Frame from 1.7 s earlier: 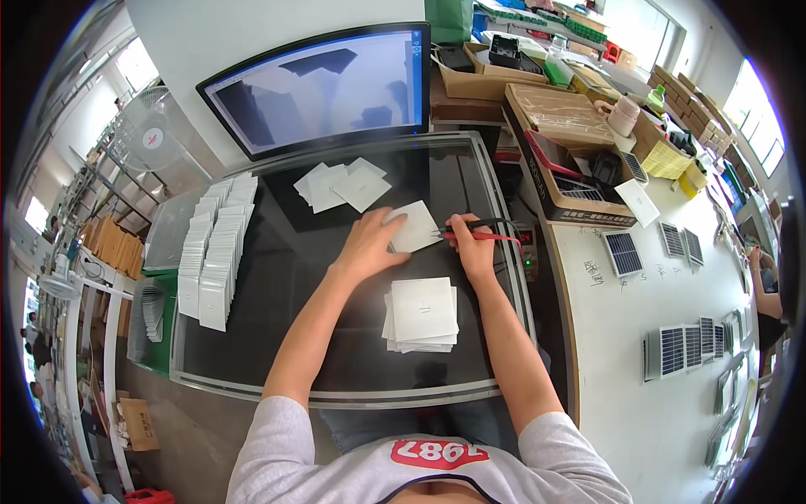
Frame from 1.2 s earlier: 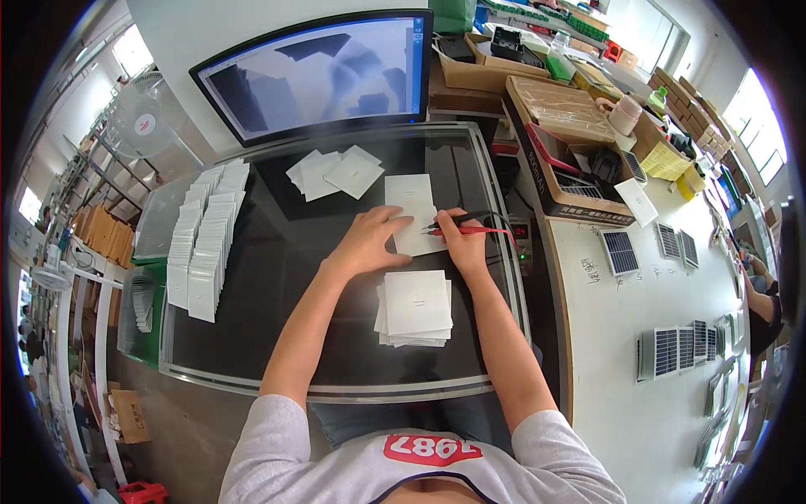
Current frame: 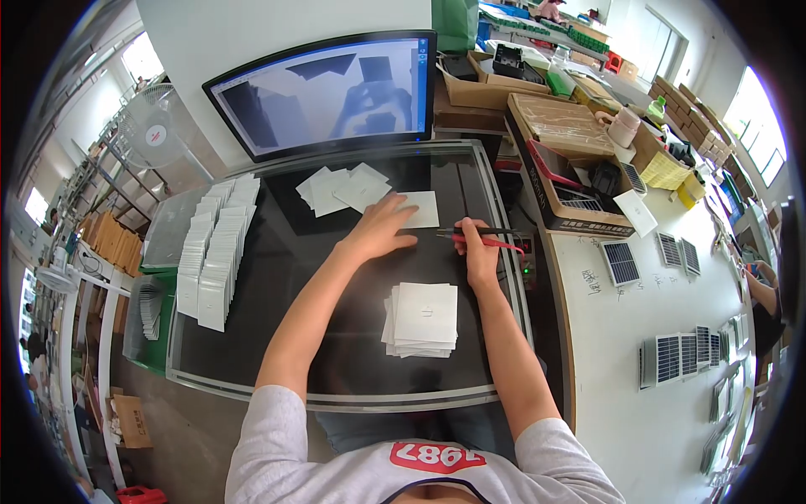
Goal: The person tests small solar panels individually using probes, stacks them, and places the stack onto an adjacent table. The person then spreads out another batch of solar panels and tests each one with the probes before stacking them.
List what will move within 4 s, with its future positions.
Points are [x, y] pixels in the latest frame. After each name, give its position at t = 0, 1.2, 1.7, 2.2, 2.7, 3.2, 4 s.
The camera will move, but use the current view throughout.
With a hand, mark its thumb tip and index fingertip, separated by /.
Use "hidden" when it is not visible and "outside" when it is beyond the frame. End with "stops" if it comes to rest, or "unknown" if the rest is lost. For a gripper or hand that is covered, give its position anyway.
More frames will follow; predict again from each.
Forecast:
small white-backed solar panel: [417, 209] [424, 247] [419, 309] [419, 309] [419, 309] [419, 309] hidden
small white-backed solar panel: [361, 189] [361, 189] [361, 189] [425, 247] [424, 249] [413, 236] [419, 309]
small white-backed solar panel: [330, 192] [330, 192] [330, 192] [330, 192] [330, 192] [330, 192] [365, 211]
left hand: [414, 241]/[413, 206] [415, 272]/[419, 235] [399, 251]/[390, 211] [415, 274]/[416, 225] [416, 276]/[417, 231] [404, 266]/[404, 220] [364, 231]/[360, 201]
right hand: [466, 219]/[457, 227] [463, 222]/[455, 230] [467, 221]/[459, 229] [454, 226]/[448, 233] [443, 233]/[440, 240] [468, 220]/[460, 229] [464, 221]/[455, 231]

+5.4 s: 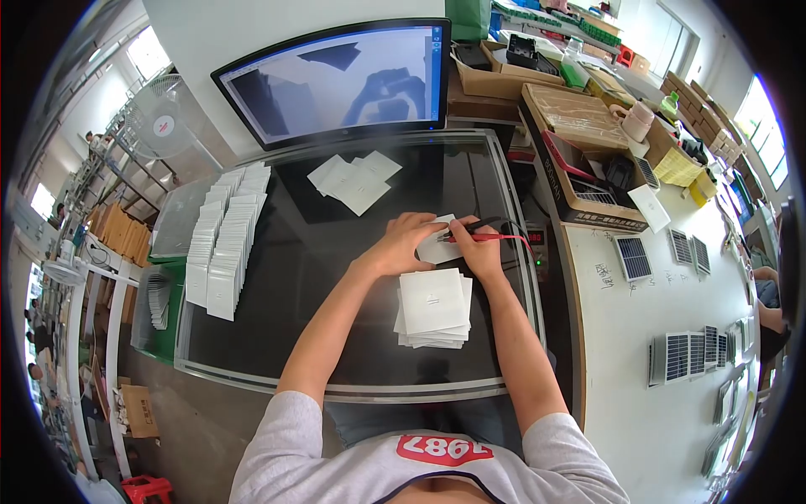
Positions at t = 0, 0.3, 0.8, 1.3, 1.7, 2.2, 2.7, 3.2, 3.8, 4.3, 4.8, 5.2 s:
red and black test probes: [480, 232] [500, 227] [498, 227] [486, 230] [486, 229] [500, 228] [498, 228] [485, 230] [496, 229] [498, 228] [501, 227] [492, 230]
small white-backed solar panel: [440, 241] [430, 241] [434, 290] [434, 290] [434, 290] [434, 290] hidden hidden hidden hidden hidden hidden
small white-backed solar panel: [360, 190] [360, 190] [362, 187] [441, 237] [440, 237] [429, 236] [435, 289] [435, 289] [435, 289] hidden hidden hidden
small white-backed solar panel: hidden hidden hidden [348, 187] [348, 187] [348, 187] [349, 188] [438, 234] [439, 235] [432, 294] stops
small white-backed solar panel: [380, 166] [380, 166] [380, 166] [380, 166] [380, 166] [380, 166] [380, 166] [380, 166] [380, 166] [380, 166] [423, 202] [436, 220]
left hand: [430, 270]/[443, 226] [417, 274]/[433, 221] [372, 210]/[351, 178] [435, 262]/[434, 211] [435, 261]/[435, 212] [422, 264]/[420, 210] [367, 203]/[344, 183] [422, 262]/[425, 234] [423, 260]/[425, 224] [407, 280]/[417, 234] [412, 228]/[422, 209] [425, 250]/[429, 218]
right hand: [456, 222]/[454, 229] [490, 208]/[478, 216] [483, 208]/[473, 217] [459, 220]/[455, 226] [456, 221]/[453, 227] [486, 209]/[476, 217] [481, 210]/[471, 218] [459, 217]/[456, 223] [477, 212]/[469, 220] [487, 209]/[475, 216] [485, 208]/[474, 216] [471, 214]/[465, 221]

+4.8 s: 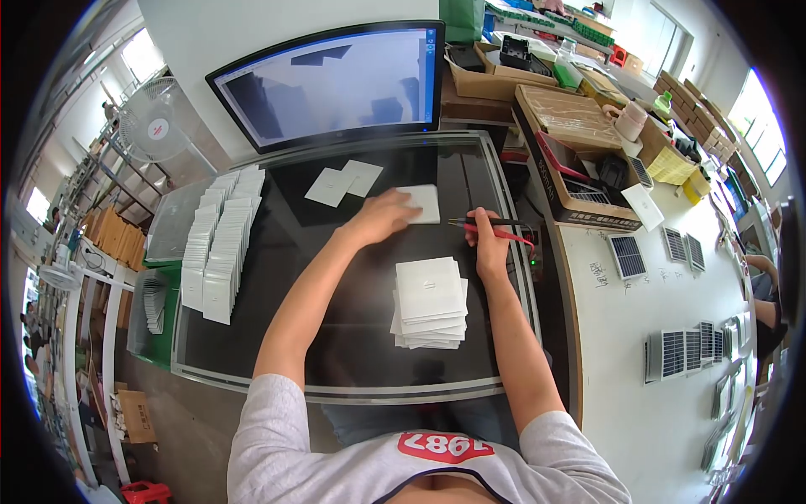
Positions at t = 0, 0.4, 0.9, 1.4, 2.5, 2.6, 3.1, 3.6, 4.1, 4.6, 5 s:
small white-backed solar panel: [418, 204] [430, 221] [436, 237] [423, 224] [389, 260] [382, 251] [377, 242] [378, 243] [436, 303] stops
small white-backed solar panel: [330, 186] [330, 186] [330, 186] [330, 186] [330, 186] [330, 186] [330, 186] [330, 186] [330, 186] [374, 205] [434, 243]
left hand: [407, 229]/[417, 210] [420, 251]/[424, 219] [427, 262]/[438, 215] [419, 250]/[420, 205] [400, 314]/[396, 204] [385, 300]/[379, 195] [385, 288]/[367, 193] [384, 289]/[368, 197] [430, 328]/[446, 266] [393, 221]/[368, 195] [421, 267]/[429, 229]
right hand: [479, 209]/[469, 217] [466, 215]/[459, 222] [453, 220]/[452, 226] [484, 208]/[473, 215] [479, 210]/[469, 217] [479, 210]/[469, 216] [478, 210]/[468, 217] [478, 211]/[467, 218] [479, 212]/[468, 219] [477, 209]/[467, 216] [456, 220]/[452, 229]

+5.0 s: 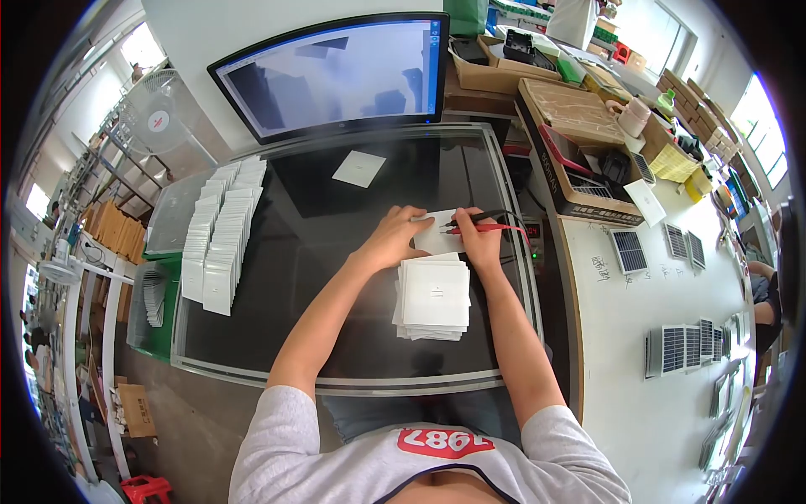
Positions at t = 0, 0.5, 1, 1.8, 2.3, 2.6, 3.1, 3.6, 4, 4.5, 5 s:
red and black test probes: [482, 223] [477, 225] [499, 221] [497, 219] [478, 223] [479, 222] [494, 220] [454, 242] [478, 270] [503, 326] [500, 326]
stack of small solar panels: [431, 297] [431, 297] [431, 297] [431, 297] [431, 297] [431, 297] [431, 297] [439, 301] [431, 322] [416, 360] [450, 317]
small white-backed solar panel: [437, 233] [436, 234] [434, 231] [438, 287] [438, 287] [438, 287] [438, 287] hidden hidden hidden hidden
small white-backed solar panel: [359, 168] [359, 168] [359, 168] [377, 171] [436, 230] [434, 231] [433, 231] [467, 300] hidden hidden hidden
left hand: [424, 258]/[431, 220] [418, 259]/[428, 221] [418, 253]/[425, 212] [393, 192]/[374, 169] [425, 256]/[431, 228] [424, 258]/[432, 222] [425, 256]/[429, 217] [431, 334]/[445, 281] [431, 398]/[443, 346] [414, 397]/[430, 373] [451, 347]/[464, 284]
right hand: [459, 211]/[455, 220] [453, 216]/[451, 224] [485, 202]/[475, 209] [481, 201]/[472, 209] [457, 212]/[455, 220] [455, 212]/[454, 220] [479, 202]/[470, 210] [456, 225]/[446, 230] [450, 274]/[440, 282] [477, 305]/[467, 301] [491, 298]/[479, 289]

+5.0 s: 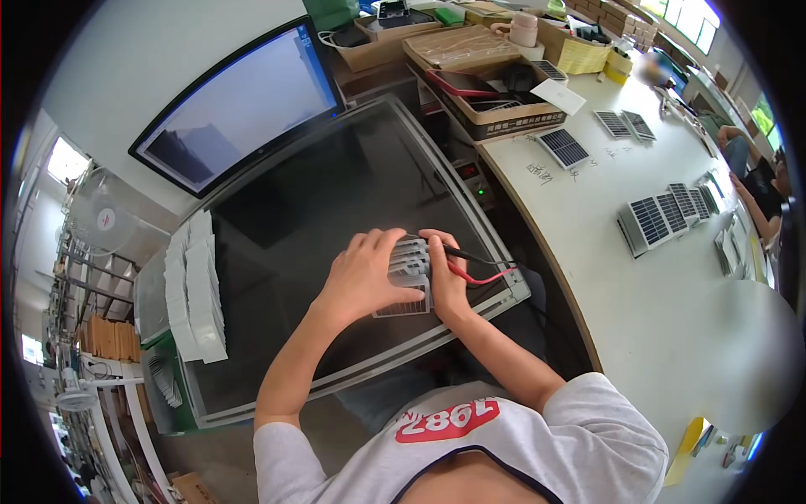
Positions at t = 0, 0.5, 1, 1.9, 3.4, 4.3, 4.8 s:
red and black test probes: [455, 261] [453, 272] [453, 261] [449, 266] [486, 224] [493, 230] [485, 228]
stack of small solar panels: [407, 272] [410, 283] [398, 279] [404, 281] [615, 221] [644, 243] [644, 243]
left hand: [414, 297]/[401, 235] [400, 309]/[408, 243] [399, 312]/[356, 237] [386, 310]/[399, 234] [638, 214]/[625, 228] [267, 253]/[268, 241] [186, 287]/[185, 286]
right hand: [433, 238]/[422, 235] [431, 247]/[420, 245] [435, 239]/[421, 237] [427, 245]/[415, 249] [489, 210]/[476, 213] [487, 208]/[472, 212] [474, 207]/[460, 212]

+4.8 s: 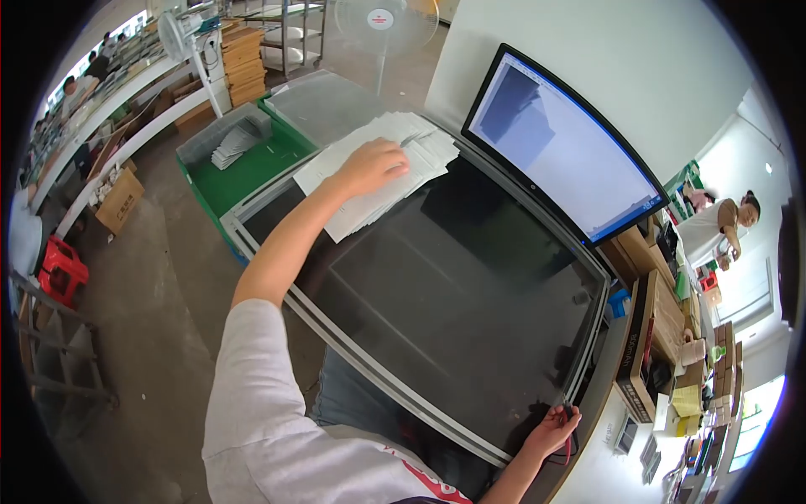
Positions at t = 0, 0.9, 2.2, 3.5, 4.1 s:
row of overlapping white solar panels: [384, 189] [411, 187] [477, 248] [496, 268] [506, 271]
left hand: [404, 170]/[401, 166] [455, 191]/[430, 183] [550, 223]/[528, 215] [483, 307]/[513, 267] [543, 217]/[536, 208]
right hand: [582, 415]/[573, 407] [574, 410]/[570, 408] [573, 406]/[563, 401] stops

